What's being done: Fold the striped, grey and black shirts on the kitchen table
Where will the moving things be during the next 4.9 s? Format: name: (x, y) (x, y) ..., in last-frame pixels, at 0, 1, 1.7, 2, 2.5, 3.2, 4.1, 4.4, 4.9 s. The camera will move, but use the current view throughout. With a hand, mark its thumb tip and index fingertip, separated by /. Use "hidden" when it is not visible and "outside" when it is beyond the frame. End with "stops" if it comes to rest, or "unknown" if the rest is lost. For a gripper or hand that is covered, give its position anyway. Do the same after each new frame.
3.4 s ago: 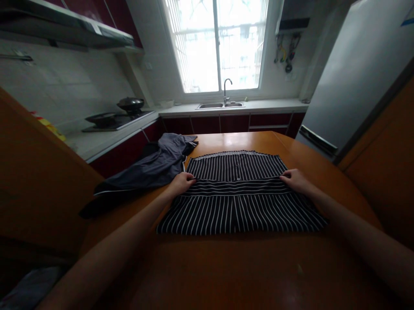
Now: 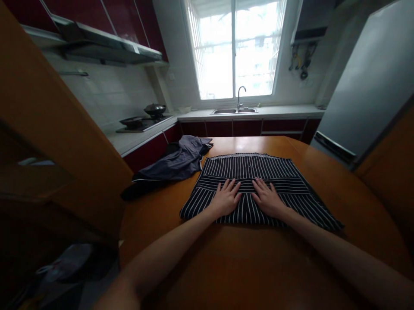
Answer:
black and white striped shirt: (251, 188) (251, 188) (253, 188) (253, 190) (253, 192) (251, 211) stops
left hand: (242, 195)/(241, 183) (190, 200)/(188, 202) (187, 214)/(181, 221) (188, 216)/(185, 222) (186, 222)/(179, 227) (220, 217)/(225, 204) (214, 204)/(213, 190) (195, 193)/(192, 183) (210, 169)/(208, 164)
right hand: (254, 193)/(253, 181) (326, 202)/(325, 203) (339, 222)/(339, 227) (339, 226)/(338, 226) (343, 231)/(343, 236) (272, 232)/(263, 212) (294, 206)/(297, 193) (307, 196)/(308, 188) (290, 169)/(290, 166)

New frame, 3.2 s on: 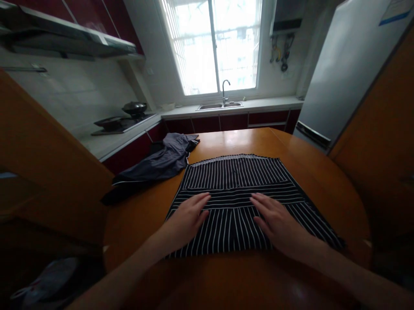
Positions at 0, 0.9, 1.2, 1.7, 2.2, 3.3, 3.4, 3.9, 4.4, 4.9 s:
black and white striped shirt: (239, 201) (239, 201) (239, 201) (239, 203) (239, 204) (241, 214) stops
left hand: (207, 209)/(212, 197) (203, 198)/(201, 185) (183, 190)/(179, 181) (197, 165)/(195, 160) (195, 169)/(189, 166) (172, 214)/(178, 214) (171, 212)/(177, 211) (171, 220)/(179, 221) (158, 217)/(165, 218) (169, 225)/(176, 227)
right hand: (256, 216)/(248, 199) (278, 191)/(280, 179) (288, 180)/(289, 173) (274, 158)/(273, 155) (270, 162)/(271, 159) (309, 202)/(304, 208) (309, 200)/(304, 205) (311, 207)/(305, 211) (326, 197)/(317, 195) (316, 212)/(309, 214)

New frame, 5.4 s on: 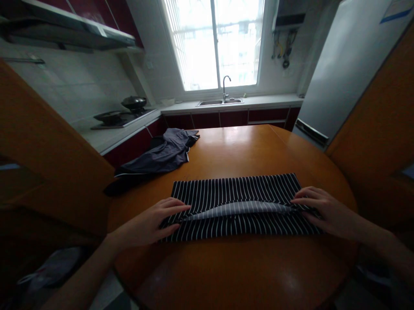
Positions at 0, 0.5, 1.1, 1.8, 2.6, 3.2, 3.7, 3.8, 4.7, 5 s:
left hand: (178, 223)/(192, 209) (222, 222)/(233, 199) (223, 214)/(229, 213) (224, 223)/(231, 215) (234, 218)/(235, 220) (236, 217)/(239, 218) (239, 222)/(239, 223) (240, 227)/(242, 228) (224, 230)/(235, 224) (224, 241)/(229, 241)
right hand: (302, 211)/(289, 204) (264, 213)/(258, 199) (268, 212)/(265, 214) (261, 219)/(256, 218) (257, 211)/(252, 213) (253, 221)/(246, 223) (258, 212)/(254, 213) (255, 212)/(251, 215) (267, 228)/(265, 228) (262, 214)/(266, 221)

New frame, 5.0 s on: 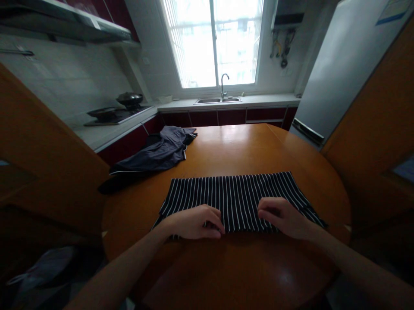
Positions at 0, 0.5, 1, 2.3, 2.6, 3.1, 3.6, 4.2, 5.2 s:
left hand: (220, 238)/(226, 239) (245, 211)/(242, 191) (223, 216)/(221, 195) (184, 184)/(178, 174) (234, 206)/(237, 190) (235, 204)/(234, 191) (244, 221)/(245, 198) (245, 188)/(238, 175) (242, 195)/(238, 180)
right hand: (258, 212)/(262, 218) (242, 199)/(240, 185) (269, 194)/(274, 181) (271, 183)/(276, 171) (236, 209)/(231, 193) (237, 208)/(234, 192) (275, 202)/(277, 188) (293, 188)/(295, 184) (293, 176)/(294, 173)

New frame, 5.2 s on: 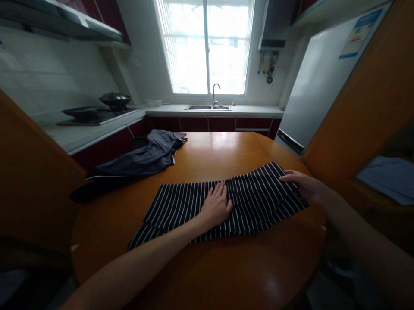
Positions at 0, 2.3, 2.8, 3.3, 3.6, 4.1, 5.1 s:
black and white striped shirt: (223, 208) (224, 201) (221, 200) (184, 215) (190, 215) (189, 210) (186, 215)
left hand: (231, 201)/(227, 187) (225, 195)/(224, 182) (226, 201)/(224, 187) (181, 166)/(190, 164) (173, 186)/(176, 176) (172, 197)/(173, 179) (160, 210)/(164, 189)

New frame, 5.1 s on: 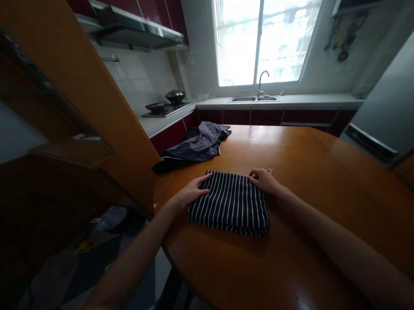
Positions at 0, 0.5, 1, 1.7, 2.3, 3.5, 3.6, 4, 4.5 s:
left hand: (210, 191)/(213, 174) (206, 194)/(205, 176) (201, 203)/(202, 184) (262, 216)/(265, 195) (263, 215)/(260, 191) (251, 203)/(253, 189) (251, 203)/(253, 188) (252, 200)/(255, 187) (253, 201)/(255, 187)
right hand: (249, 177)/(249, 178) (248, 176)/(249, 177) (248, 176)/(248, 177) (246, 173)/(247, 177) (262, 168)/(255, 163) (265, 232)/(250, 201) (267, 234)/(249, 205) (260, 258)/(250, 220) (258, 196)/(251, 180)

